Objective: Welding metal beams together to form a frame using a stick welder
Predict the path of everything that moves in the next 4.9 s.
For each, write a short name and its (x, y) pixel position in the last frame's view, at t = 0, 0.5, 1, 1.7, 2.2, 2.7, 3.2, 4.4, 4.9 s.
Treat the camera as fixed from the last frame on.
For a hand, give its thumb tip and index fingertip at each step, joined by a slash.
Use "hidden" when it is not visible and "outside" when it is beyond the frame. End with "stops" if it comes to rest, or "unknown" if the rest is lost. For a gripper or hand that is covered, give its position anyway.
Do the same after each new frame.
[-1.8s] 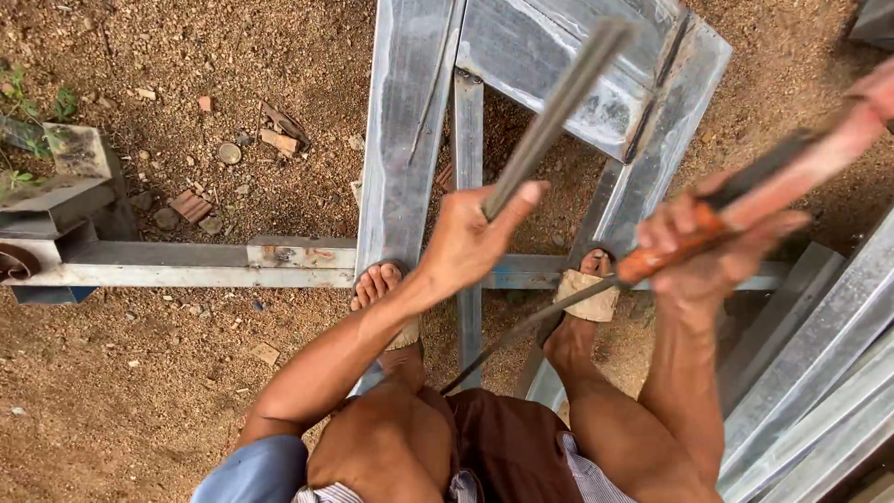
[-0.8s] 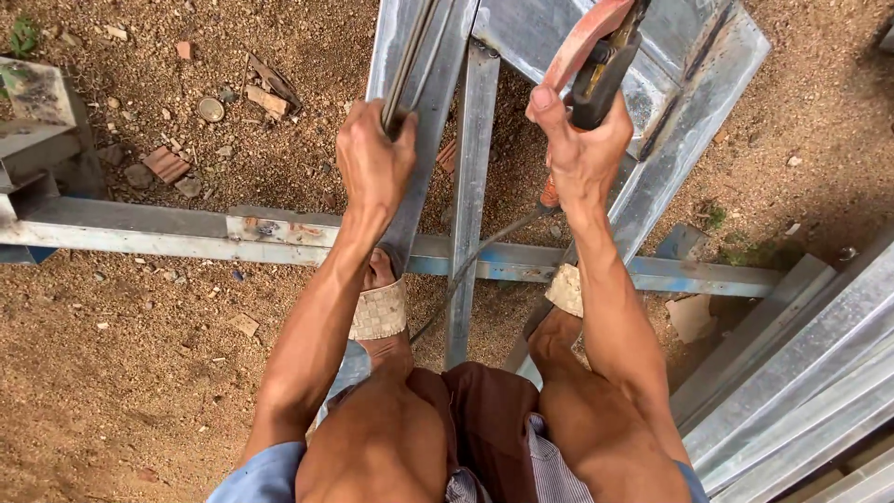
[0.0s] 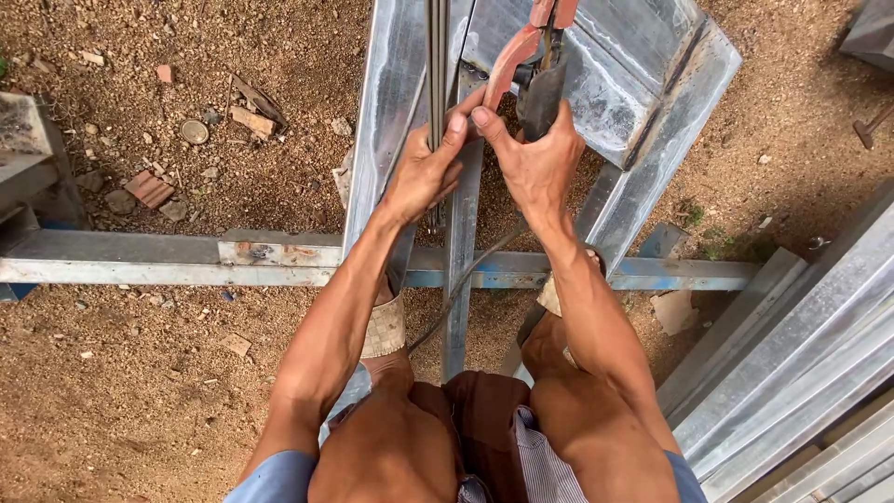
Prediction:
right hand: (480, 114)/(527, 125) (475, 102)/(521, 110) stops

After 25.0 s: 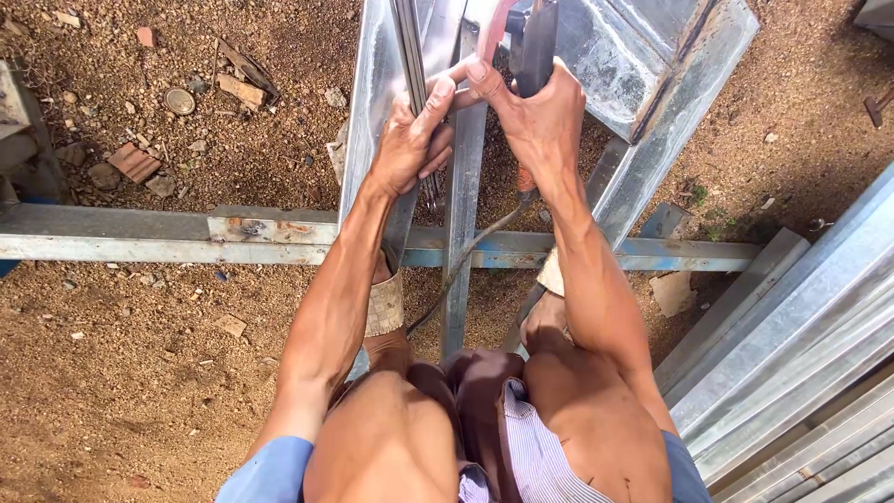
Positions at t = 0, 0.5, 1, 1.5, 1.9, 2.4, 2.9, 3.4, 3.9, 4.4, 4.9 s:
right hand: (474, 65)/(505, 86) (477, 67)/(510, 88) (476, 68)/(507, 87) (475, 66)/(513, 91) (476, 67)/(504, 89) (478, 71)/(510, 91) (476, 68)/(498, 81) (476, 70)/(509, 86) (472, 69)/(500, 88) (476, 74)/(509, 91) (474, 66)/(475, 91)

